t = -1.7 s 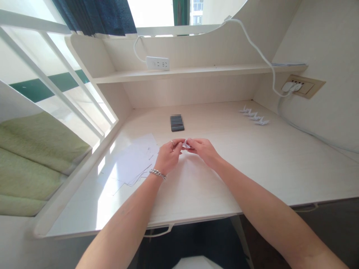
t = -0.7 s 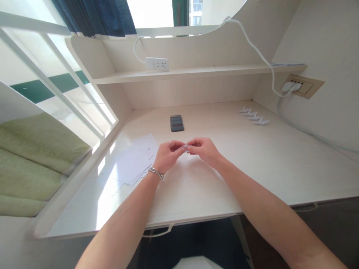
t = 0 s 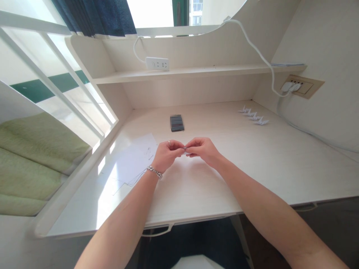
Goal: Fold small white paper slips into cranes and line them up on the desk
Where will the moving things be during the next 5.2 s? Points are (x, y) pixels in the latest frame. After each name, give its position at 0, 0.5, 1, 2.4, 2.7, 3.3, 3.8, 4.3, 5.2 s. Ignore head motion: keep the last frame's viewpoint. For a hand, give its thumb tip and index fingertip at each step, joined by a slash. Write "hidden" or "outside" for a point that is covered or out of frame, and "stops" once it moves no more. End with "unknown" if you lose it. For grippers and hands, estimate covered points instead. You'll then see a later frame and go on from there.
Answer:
left hand: (186, 150)/(184, 149) (184, 150)/(184, 148) (185, 150)/(183, 147) (182, 143)/(182, 142) (185, 147)/(184, 150) (183, 145)/(182, 148) (183, 145)/(181, 147) (181, 144)/(181, 148) (185, 147)/(185, 151)

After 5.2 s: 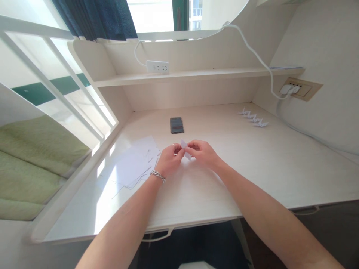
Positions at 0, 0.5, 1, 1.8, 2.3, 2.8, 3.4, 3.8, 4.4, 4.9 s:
left hand: (185, 150)/(185, 153) (184, 148)/(184, 147) (185, 148)/(185, 147) (184, 148)/(184, 148) (184, 148)/(184, 148) (184, 148)/(183, 145) (184, 146)/(181, 145) (183, 146)/(181, 144) (184, 148)/(182, 148) (183, 148)/(183, 148)

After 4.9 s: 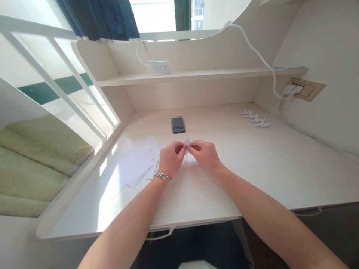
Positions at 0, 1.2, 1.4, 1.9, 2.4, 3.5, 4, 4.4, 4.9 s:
small white folded paper slip: (187, 146) (192, 141) (190, 141) (187, 145) (186, 147) (188, 152) (184, 148) (187, 151) (192, 150)
left hand: (186, 148)/(185, 148) (189, 147)/(184, 143) (190, 147)/(187, 144) (186, 145)/(186, 146) (186, 146)/(185, 146) (191, 148)/(188, 150) (187, 145)/(182, 148) (189, 148)/(183, 147) (192, 152)/(190, 150)
right hand: (189, 147)/(186, 147) (191, 140)/(191, 141) (189, 142)/(189, 143) (188, 144)/(187, 144) (186, 146)/(185, 147) (188, 143)/(189, 147) (185, 147)/(186, 152) (187, 150)/(188, 155) (191, 141)/(194, 137)

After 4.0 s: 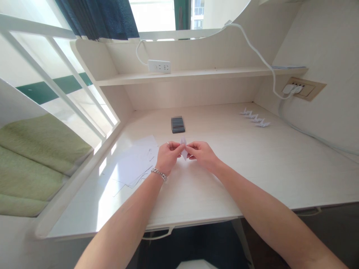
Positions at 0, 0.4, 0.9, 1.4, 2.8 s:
small white folded paper slip: (184, 148) (186, 151) (192, 150) (188, 147) (189, 148)
left hand: (186, 145)/(182, 148) (188, 148)/(183, 147) (192, 152)/(190, 150) (189, 147)/(185, 147) (189, 150)/(186, 148)
right hand: (184, 147)/(185, 151) (187, 150)/(188, 155) (191, 141)/(194, 137) (186, 147)/(188, 150) (189, 149)/(190, 147)

